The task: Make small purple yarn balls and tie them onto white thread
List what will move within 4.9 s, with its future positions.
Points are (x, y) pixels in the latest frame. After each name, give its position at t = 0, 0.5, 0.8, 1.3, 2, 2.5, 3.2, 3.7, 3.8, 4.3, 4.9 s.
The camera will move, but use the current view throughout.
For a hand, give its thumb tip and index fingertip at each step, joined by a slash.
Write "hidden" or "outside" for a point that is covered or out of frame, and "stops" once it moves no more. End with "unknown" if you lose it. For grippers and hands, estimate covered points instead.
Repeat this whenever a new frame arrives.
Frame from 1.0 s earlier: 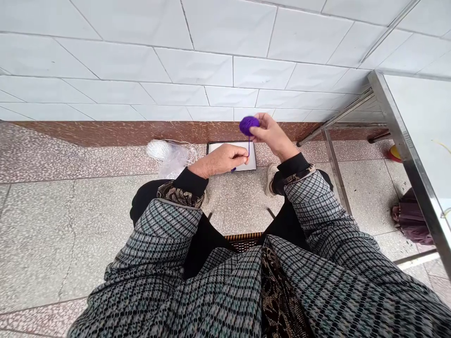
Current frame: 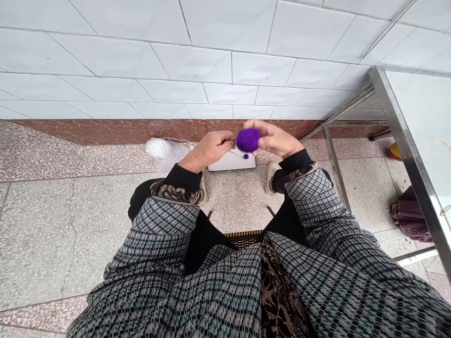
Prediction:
large purple yarn ball: (248, 140) (243, 156) (253, 117) (262, 117) (260, 118) (251, 145) (245, 154) (249, 128) (248, 138) (253, 117) (254, 122)
small purple yarn ball: (246, 156) (248, 152) (249, 149) (245, 154) hidden hidden hidden (242, 163) (240, 163) (221, 164) (209, 162)
left hand: (233, 143)/(232, 150) (233, 145)/(233, 152) (241, 152)/(237, 159) (238, 133)/(236, 140) unknown
right hand: (249, 147)/(241, 133) (246, 159)/(241, 145) (249, 117)/(254, 113) (262, 122)/(254, 113) (264, 121)/(256, 112) (254, 148)/(248, 137) (249, 159)/(244, 149) (247, 133)/(251, 123) (247, 143)/(247, 132) (251, 119)/(256, 112) (255, 122)/(253, 114)

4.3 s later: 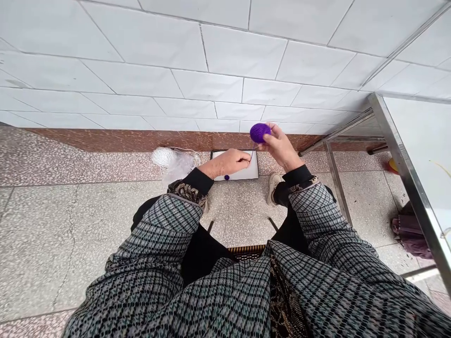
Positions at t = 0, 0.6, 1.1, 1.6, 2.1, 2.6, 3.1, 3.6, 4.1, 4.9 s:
large purple yarn ball: (260, 133) (261, 139) (253, 156) (262, 132) (259, 141) (253, 144) (260, 134) (252, 168) (253, 153) (252, 170)
small purple yarn ball: (227, 177) (215, 175) (218, 176) (220, 177) (223, 178) (235, 175) (230, 166) hidden hidden hidden
left hand: (247, 163)/(242, 167) (241, 157)/(236, 161) (243, 159)/(239, 164) (248, 165)/(244, 170) (240, 155)/(237, 160) (247, 167)/(245, 173) (239, 153)/(237, 159) (239, 156)/(238, 161) (244, 165)/(242, 170) (240, 158)/(239, 163)
right hand: (258, 136)/(262, 129) (263, 140)/(260, 132) (253, 161)/(252, 151) (256, 136)/(260, 129) (260, 142)/(253, 136) (250, 145)/(254, 140) (261, 134)/(259, 129) (254, 169)/(248, 158) (251, 156)/(254, 148) (254, 171)/(249, 161)

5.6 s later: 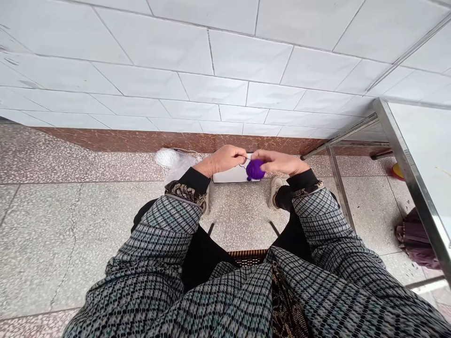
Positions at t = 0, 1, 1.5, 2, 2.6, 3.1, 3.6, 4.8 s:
large purple yarn ball: (255, 169) (258, 148) (255, 157) (251, 154) (252, 165) (260, 144) (265, 134) (269, 132)
small purple yarn ball: (249, 178) (223, 179) (217, 180) (217, 179) (217, 173) hidden hidden (244, 180)
left hand: (243, 160)/(241, 165) (248, 164)/(246, 169) (245, 157)/(244, 163) (242, 150)/(243, 155) (242, 153)/(243, 157) (251, 167)/(249, 172) stops
right hand: (257, 172)/(252, 163) (260, 150)/(255, 141) (251, 161)/(252, 151) (253, 160)/(248, 146) (249, 170)/(250, 160) (253, 146)/(259, 139) (258, 136)/(262, 130) (266, 131)/(266, 128)

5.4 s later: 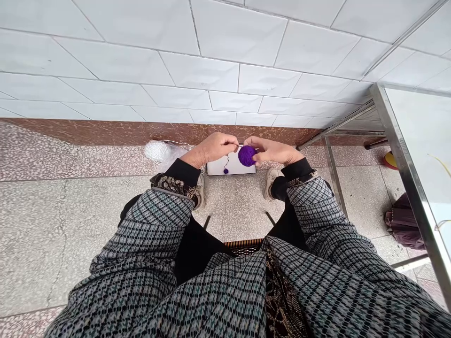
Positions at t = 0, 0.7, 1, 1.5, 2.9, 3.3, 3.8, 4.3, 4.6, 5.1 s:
large purple yarn ball: (247, 156) (249, 151) (246, 150) (247, 153) (255, 133) (249, 149) (255, 134) (272, 114) (252, 144) (267, 119)
small purple yarn ball: (226, 171) (227, 173) (223, 173) (212, 171) (252, 171) stops
left hand: (234, 148)/(234, 154) (237, 150)/(237, 155) (236, 142)/(237, 148) (237, 148)/(238, 153) (246, 158)/(243, 164) (235, 143)/(236, 149) (246, 160)/(243, 166) (242, 153)/(241, 159) (243, 159)/(241, 164) (244, 157)/(241, 163)
right hand: (251, 164)/(244, 151) (246, 156)/(247, 145) (245, 153)/(244, 140) (245, 155)/(246, 145) (249, 135)/(255, 128) (249, 150)/(242, 143) (249, 140)/(255, 129) (266, 116)/(263, 115) (248, 151)/(253, 140) (263, 116)/(264, 117)

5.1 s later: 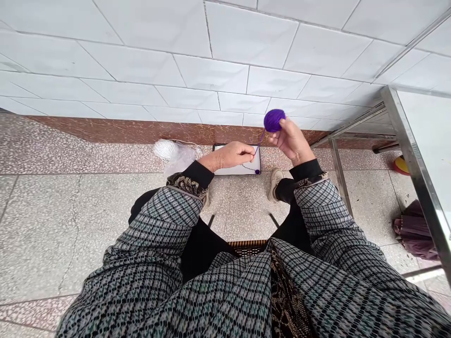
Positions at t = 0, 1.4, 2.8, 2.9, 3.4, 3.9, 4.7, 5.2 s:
large purple yarn ball: (274, 120) (263, 130) (253, 154) (252, 155) (257, 140) (252, 160) (253, 159) (255, 148)
small purple yarn ball: (257, 172) (259, 167) (253, 172) (251, 174) (242, 176) (238, 177) hidden hidden
left hand: (250, 158)/(247, 163) (242, 154)/(241, 160) (243, 154)/(244, 160) (241, 151)/(242, 156) (244, 154)/(244, 160) (238, 150)/(238, 156) (239, 152)/(238, 158) (248, 163)/(246, 169)
right hand: (271, 117)/(271, 118) (263, 137)/(258, 125) (249, 158)/(250, 149) (247, 158)/(247, 152) (252, 141)/(255, 133) (253, 166)/(248, 151) (255, 166)/(250, 152) (252, 154)/(257, 144)

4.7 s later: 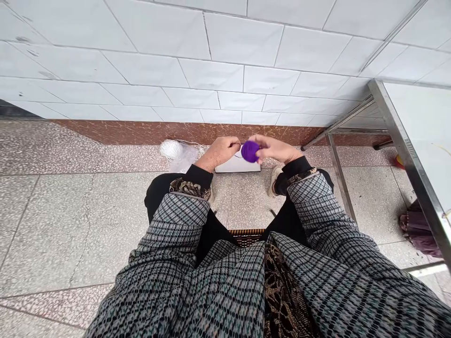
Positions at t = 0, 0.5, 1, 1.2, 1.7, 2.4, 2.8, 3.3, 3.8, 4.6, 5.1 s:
large purple yarn ball: (250, 151) (253, 143) (270, 118) (261, 125) (254, 152) (252, 163) (262, 125) (253, 161) (257, 134) (258, 126) (251, 153)
small purple yarn ball: hidden hidden (246, 163) (247, 169) (249, 170) (243, 169) (240, 167) (238, 164) (245, 165) (256, 166) (256, 168)
left hand: (237, 146)/(237, 152) (246, 156)/(245, 161) (244, 153)/(242, 158) (249, 160)/(246, 165) (240, 150)/(238, 155) (243, 155)/(242, 160) (248, 158)/(243, 162) (242, 152)/(240, 157) (249, 160)/(247, 166) (248, 158)/(247, 163) (237, 146)/(238, 151)
right hand: (252, 156)/(248, 145) (250, 149)/(255, 139) (271, 120)/(265, 116) (257, 125)/(265, 123) (256, 157)/(249, 144) (255, 169)/(249, 158) (262, 123)/(262, 125) (256, 164)/(250, 154) (253, 138)/(261, 131) (253, 127)/(261, 124) (253, 156)/(247, 145)

